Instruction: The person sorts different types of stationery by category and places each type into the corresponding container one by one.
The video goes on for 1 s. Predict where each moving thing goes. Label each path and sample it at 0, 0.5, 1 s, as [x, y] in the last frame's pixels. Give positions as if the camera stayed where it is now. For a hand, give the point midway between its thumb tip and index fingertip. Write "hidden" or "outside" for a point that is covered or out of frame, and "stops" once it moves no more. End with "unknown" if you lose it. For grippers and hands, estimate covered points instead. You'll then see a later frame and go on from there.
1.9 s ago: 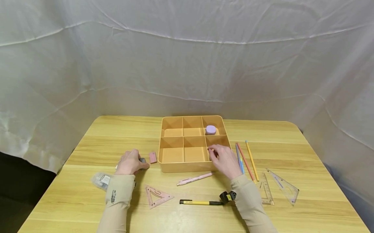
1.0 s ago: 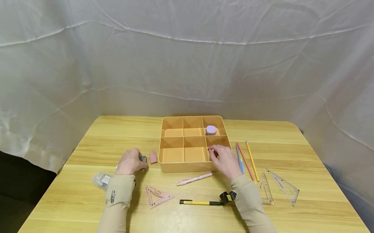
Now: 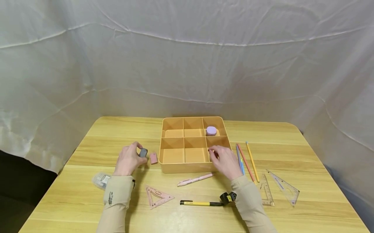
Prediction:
dark gray eraser-like block: [143, 153] [144, 149] [143, 145]
left hand: [144, 155] [146, 150] [146, 145]

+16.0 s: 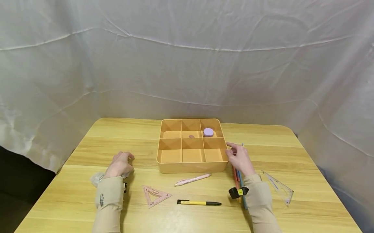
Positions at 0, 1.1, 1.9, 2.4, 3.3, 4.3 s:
light gray-white eraser: hidden hidden hidden [129, 173] [132, 168] [142, 153]
left hand: [132, 165] [132, 165] [133, 167] [133, 168] [134, 167] [146, 154]

